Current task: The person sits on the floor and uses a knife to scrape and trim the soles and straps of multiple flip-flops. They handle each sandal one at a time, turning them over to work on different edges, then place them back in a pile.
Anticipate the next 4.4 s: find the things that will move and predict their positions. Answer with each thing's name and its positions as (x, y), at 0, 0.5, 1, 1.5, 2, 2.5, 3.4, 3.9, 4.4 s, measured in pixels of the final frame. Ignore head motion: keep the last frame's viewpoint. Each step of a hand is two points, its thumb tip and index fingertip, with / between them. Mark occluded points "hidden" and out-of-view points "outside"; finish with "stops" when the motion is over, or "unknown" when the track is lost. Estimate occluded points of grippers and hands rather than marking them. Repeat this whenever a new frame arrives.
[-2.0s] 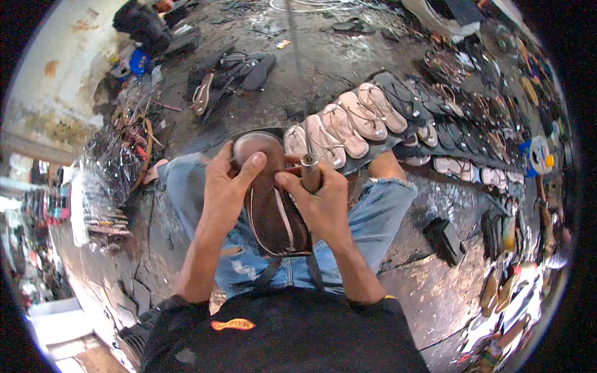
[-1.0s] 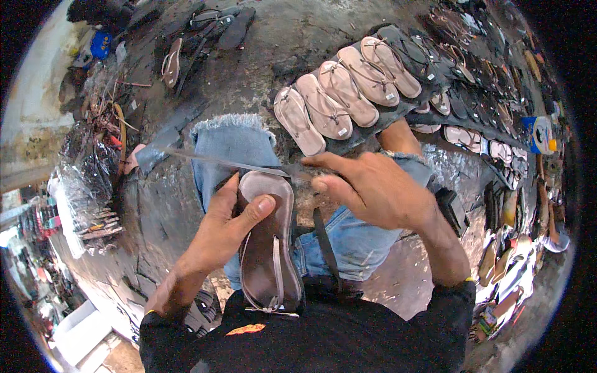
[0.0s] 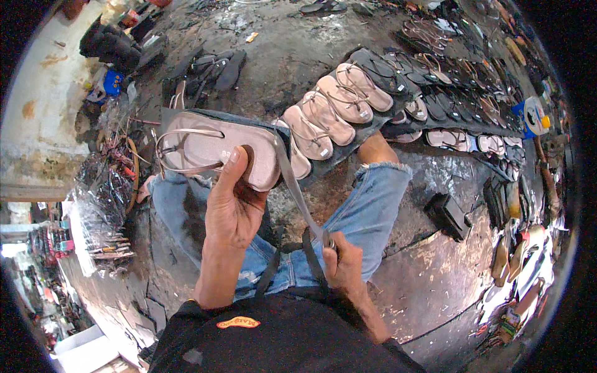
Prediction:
long knife: (304, 210) (300, 201) (242, 167) (324, 114) (297, 258) (252, 189) (307, 135) (304, 213) (414, 191)
pink flip-flop: (222, 151) (243, 172) (242, 178) (272, 194) (245, 253) (252, 211) (240, 150) (250, 195) (174, 105)
left hand: (227, 154)/(237, 142) (258, 196)/(258, 180) (267, 227)/(260, 196) (258, 213)/(262, 193) (214, 202)/(224, 198) (249, 201)/(249, 185) (239, 154)/(244, 141) (258, 213)/(260, 216) (167, 128)/(181, 110)
right hand: (323, 248)/(330, 246) (326, 229)/(340, 222) (286, 192)/(299, 188) (280, 160)/(284, 168) (331, 305)/(335, 300) (300, 217)/(306, 209) (319, 195)/(313, 187) (327, 237)/(334, 233) (414, 192)/(397, 200)

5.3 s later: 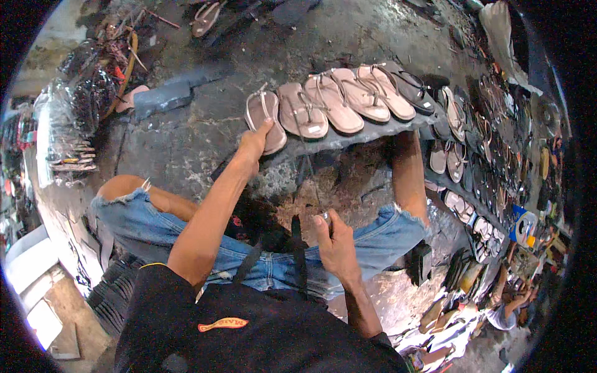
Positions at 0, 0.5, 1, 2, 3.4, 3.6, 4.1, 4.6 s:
long knife: (312, 177) (305, 172) (293, 146) (368, 141) (450, 207) (343, 229) (332, 201) (316, 220)
pink flip-flop: (265, 119) (263, 122) (260, 117) (326, 341) outside (415, 364) (342, 263) (304, 249)
dark rubber sheet with attached flip-flops: (359, 107) (358, 112) (359, 111) (388, 134) stops
left hand: (270, 121)/(267, 135) (274, 127)/(281, 142) (270, 125)/(283, 137) (261, 198)/(266, 161) (263, 186)/(274, 158) (326, 221)/(325, 198) (303, 248)/(301, 217) (272, 231)/(272, 222)
right hand: (319, 215)/(324, 224) (305, 179)/(317, 178) (296, 150)/(305, 146) (329, 216)/(336, 191) (424, 236)/(409, 222) (344, 291)/(336, 274) (344, 262)/(345, 257) (320, 258)/(318, 255)

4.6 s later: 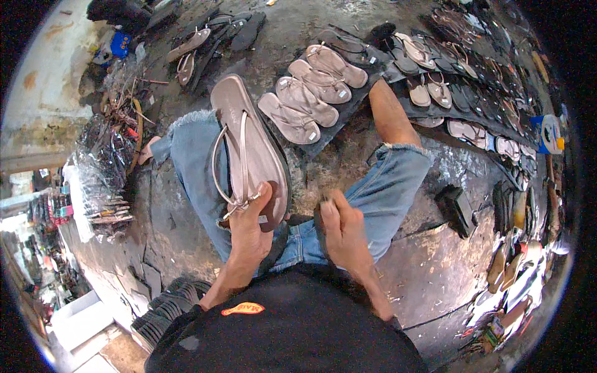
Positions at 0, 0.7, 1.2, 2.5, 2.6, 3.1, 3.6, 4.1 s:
long knife: (303, 173) (316, 79) (310, 182) (319, 133) (321, 168) (304, 170) (447, 163) (389, 150)
pink flip-flop: (250, 151) (265, 156) (253, 220) (239, 104) (244, 122) (251, 146) (195, 67) (199, 36)
pink flip-flop: (289, 118) (289, 118) (289, 118) (289, 118) (289, 118) (289, 118) (289, 118) (275, 106)
left hand: (263, 187)/(265, 183) (283, 234)/(267, 208) (233, 152)/(256, 156) (257, 100)/(260, 89) (254, 125)/(256, 112) (268, 177)/(266, 160) (219, 91)/(225, 87) (298, 115)/(272, 134)
right hand: (319, 206)/(321, 208) (299, 107)/(300, 119) (327, 222)/(328, 211) (328, 168)/(335, 166) (334, 212)/(343, 208) (334, 206)/(347, 202) (435, 180)/(417, 187) (380, 168)/(376, 167)

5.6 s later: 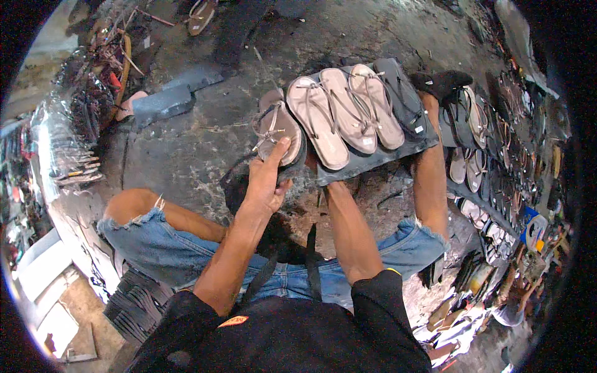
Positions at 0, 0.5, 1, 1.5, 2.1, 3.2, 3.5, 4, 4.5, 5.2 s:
long knife: (306, 149) (411, 110) (344, 263) (323, 229) (471, 189) (323, 247) (358, 215) (298, 131) (407, 191) (300, 250)
pink flip-flop: (279, 129) (289, 177) (277, 295) (279, 298) (308, 53) (282, 220) (274, 221) (260, 207) (305, 275) (280, 303)
left hand: (285, 143)/(284, 150) (288, 261)/(260, 217) (286, 264)/(296, 248) (312, 272)/(308, 241) (243, 230)/(249, 197) (292, 262)/(294, 239) (269, 256)/(274, 241) (259, 240)/(269, 228) (296, 246)/(309, 213) (283, 275)/(287, 249)
right hand: (298, 139)/(308, 132) (342, 156)/(327, 144) (355, 292)/(350, 273) (353, 277)/(355, 266) (445, 221)/(427, 206) (342, 286)/(345, 276) (344, 263)/(341, 259) (326, 197)/(334, 190) (347, 252)/(350, 232) (325, 290)/(330, 281)

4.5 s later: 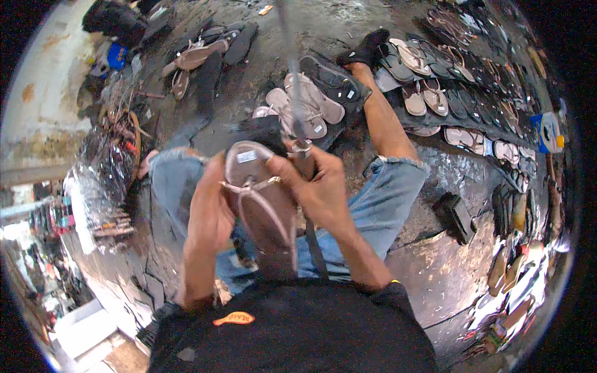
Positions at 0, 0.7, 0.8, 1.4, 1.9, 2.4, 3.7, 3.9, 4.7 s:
long knife: (297, 107) (277, 212) (256, 191) (312, 161) (310, 204) (278, 193) (319, 160) (303, 169) (291, 151)
pink flip-flop: (263, 207) (261, 250) (262, 248) (241, 229) (232, 167) (232, 187) (192, 66) stops
pink flip-flop: (271, 118) (271, 118) (271, 118) (271, 118) (271, 118) (271, 118) (257, 135) (261, 139) (261, 141)
dark rubber sheet with attached flip-flops: (317, 103) (317, 103) (317, 103) (317, 103) (317, 103) (317, 103) (303, 109) (305, 110) (300, 107)
left hand: (227, 161)/(242, 151) (245, 210)/(251, 197) (250, 210)/(255, 199) (256, 197)/(263, 181) (232, 178)/(241, 162) (249, 212)/(249, 206) (257, 134)/(255, 152) (259, 135)/(264, 153) (259, 137)/(273, 144)
right hand: (274, 165)/(283, 160) (314, 246)/(320, 239) (303, 225)/(309, 216) (312, 185)/(309, 152) (329, 257)/(333, 250) (306, 222)/(315, 218) (326, 190)/(330, 189) (318, 193)/(327, 196) (294, 155)/(303, 150)

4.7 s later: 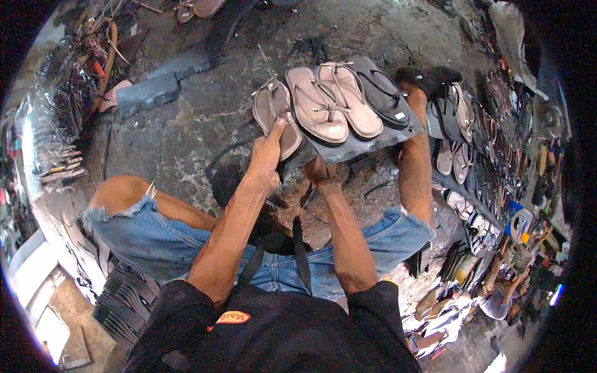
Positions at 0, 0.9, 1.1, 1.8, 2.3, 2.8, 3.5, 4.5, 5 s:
long knife: (303, 140) (340, 74) (446, 150) (301, 271) (295, 230) (447, 235) (350, 231) (307, 261) (405, 143)
pink flip-flop: (277, 118) (254, 194) (319, 192) (283, 301) (293, 303) (317, 200) (321, 228) (285, 234) (305, 226)
dark rubber sheet with attached flip-flops: (350, 110) (368, 117) stops
left hand: (282, 119)/(293, 130) (257, 232)/(248, 206) (286, 290)/(262, 222) (283, 270)/(283, 244) (306, 275)/(293, 241) (332, 250)/(338, 216) (341, 264)/(344, 236) (277, 260)/(279, 249) (297, 269)/(270, 227)
right hand: (307, 149)/(316, 142) (325, 97)/(291, 118) (370, 183)/(373, 157) (314, 312)/(318, 305) (346, 267)/(346, 253) (422, 262)/(408, 251) (351, 277)/(357, 272) (318, 298)/(319, 291) (373, 178)/(356, 178)

